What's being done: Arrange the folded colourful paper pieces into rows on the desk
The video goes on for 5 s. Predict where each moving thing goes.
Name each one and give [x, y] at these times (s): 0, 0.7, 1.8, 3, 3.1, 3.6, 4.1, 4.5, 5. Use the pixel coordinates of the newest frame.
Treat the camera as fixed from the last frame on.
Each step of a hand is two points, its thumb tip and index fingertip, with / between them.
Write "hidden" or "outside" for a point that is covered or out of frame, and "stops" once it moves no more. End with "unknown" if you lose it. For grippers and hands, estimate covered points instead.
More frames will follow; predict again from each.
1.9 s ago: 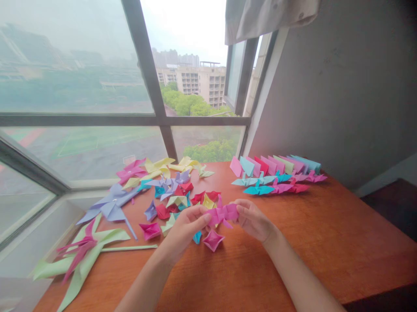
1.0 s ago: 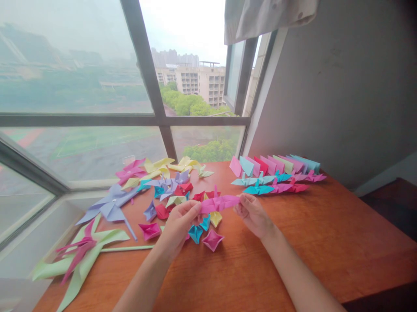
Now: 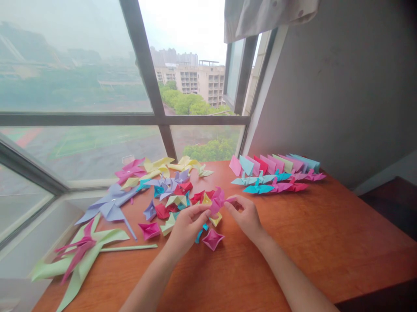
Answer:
pink paper crane: [217, 202] [314, 184] [317, 185] [313, 185] stops
lavender paper crane: [169, 187] [169, 187] [169, 187] [169, 187] [169, 187] [169, 187] [169, 187] [175, 182] [211, 205]
left hand: [215, 212]/[216, 212] [219, 216]/[221, 218] [219, 215]/[221, 218] [214, 214]/[217, 219] [213, 213]/[216, 217] [161, 194]/[162, 192] [164, 194]/[165, 192] [162, 194]/[164, 187] [191, 207]/[193, 207]
right hand: [225, 204]/[224, 205] [321, 192]/[322, 193] [315, 188]/[316, 188] [266, 178]/[264, 180] [244, 182]/[242, 186] [225, 197]/[223, 201] [223, 199]/[221, 204] [222, 197]/[220, 202] [227, 198]/[216, 201]

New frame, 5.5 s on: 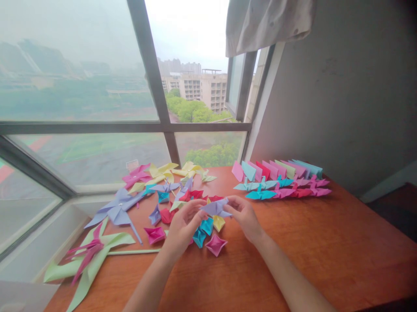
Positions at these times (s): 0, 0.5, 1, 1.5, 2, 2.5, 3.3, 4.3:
lavender paper crane: [216, 208] [213, 214] [217, 217] [218, 215] [216, 210] [212, 204] [247, 197] [255, 204]
left hand: [206, 211]/[207, 205] [210, 218]/[212, 217] [210, 219]/[209, 226] [208, 219]/[206, 227] [207, 213]/[206, 223] [204, 210]/[206, 214] [211, 214]/[212, 226] [213, 217]/[213, 229]
right hand: [223, 206]/[222, 204] [218, 214]/[217, 210] [229, 210]/[227, 207] [233, 205]/[233, 204] [232, 199]/[232, 199] [221, 216]/[220, 214] [253, 201]/[254, 207] [258, 209]/[263, 213]

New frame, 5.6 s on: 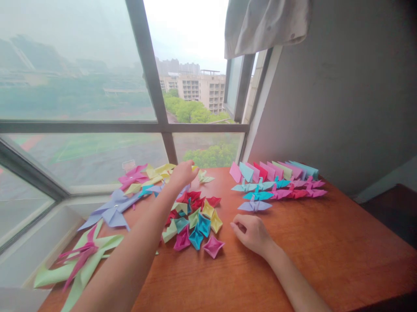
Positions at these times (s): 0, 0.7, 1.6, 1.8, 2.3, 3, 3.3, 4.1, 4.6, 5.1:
pale green paper crane: [205, 179] [223, 201] [222, 265] [222, 266] [227, 275] [222, 258] [220, 255] [282, 218] [277, 207] [278, 205]
left hand: [200, 166]/[197, 161] [206, 200]/[208, 197] [221, 274]/[220, 280] [220, 275]/[220, 282] [220, 285]/[221, 290] [213, 272]/[213, 279] [212, 270]/[212, 274] [218, 273]/[217, 286] stops
right hand: [234, 224]/[237, 231] [241, 217]/[235, 217] [231, 260]/[228, 261] [230, 261]/[229, 256] [241, 261]/[237, 246] [247, 246]/[246, 240] [227, 275]/[225, 272] [287, 223]/[289, 224] [282, 212]/[283, 212] [280, 209]/[280, 207]

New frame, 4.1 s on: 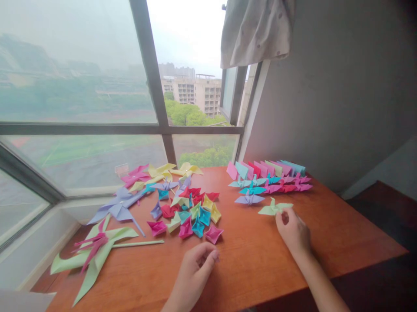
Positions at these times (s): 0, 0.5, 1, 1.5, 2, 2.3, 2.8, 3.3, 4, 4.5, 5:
pale green paper crane: [274, 209] [270, 200] stops
lavender paper crane: [165, 185] [165, 185] [165, 185] [165, 185] [165, 185] [165, 185] [171, 180] [217, 209] [230, 223] [233, 234] [237, 240]
left hand: [218, 252]/[218, 265] [219, 253]/[218, 265] [218, 253]/[218, 264] [218, 254]/[218, 266] [182, 216]/[183, 221] [168, 182]/[167, 180] [167, 181]/[167, 182] [213, 221]/[216, 217] [219, 231]/[221, 227] [227, 240]/[229, 244] [230, 247]/[230, 251]
right hand: [278, 213]/[280, 214] [274, 204]/[275, 205] [273, 202]/[272, 201] [265, 206]/[266, 204] [235, 217]/[234, 221] [235, 218]/[233, 220] [236, 218]/[232, 220] [233, 223]/[229, 220] [238, 221]/[236, 222] [238, 227]/[237, 224] [248, 223]/[247, 221]

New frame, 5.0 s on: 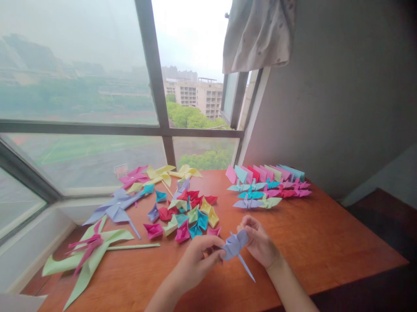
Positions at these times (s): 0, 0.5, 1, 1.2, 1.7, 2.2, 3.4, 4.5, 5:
lavender paper crane: [234, 245] [233, 237] [219, 224] [222, 225] [224, 226] [271, 209] [286, 201] stops
left hand: [227, 252]/[227, 257] [225, 249]/[219, 259] [217, 233]/[217, 241] [219, 237]/[220, 245] [222, 243]/[221, 252] [220, 241]/[220, 249] [221, 241]/[220, 252] [218, 236]/[220, 247] [188, 205]/[190, 209]
right hand: [246, 228]/[245, 226] [248, 220]/[247, 218] [236, 227]/[235, 225] [231, 232]/[231, 229] [233, 227]/[231, 230] [277, 215]/[278, 217] [288, 205]/[288, 206] [271, 207]/[272, 210] [233, 226]/[232, 230]

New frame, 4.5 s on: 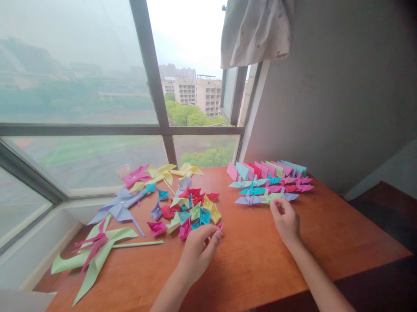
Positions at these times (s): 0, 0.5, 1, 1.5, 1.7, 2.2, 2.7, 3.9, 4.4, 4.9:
lavender paper crane: [185, 183] [185, 183] [185, 183] [186, 178] [192, 171] [230, 239] [221, 243] [220, 258] [222, 255] [220, 248]
left hand: [221, 233]/[222, 243] [190, 203]/[192, 206] [178, 188]/[177, 191] [182, 184]/[184, 178] [187, 178]/[188, 173] [221, 247]/[225, 242] [217, 251]/[218, 250] [217, 262]/[217, 271] [217, 260]/[216, 268] [212, 254]/[211, 264]
right hand: [273, 203]/[273, 205] [235, 222]/[234, 226] [235, 222]/[234, 226] [235, 222]/[234, 226] [235, 222]/[234, 225] [250, 222]/[235, 225] [227, 236]/[225, 237] [234, 247]/[231, 242] [237, 243]/[234, 238] [246, 229]/[245, 229]

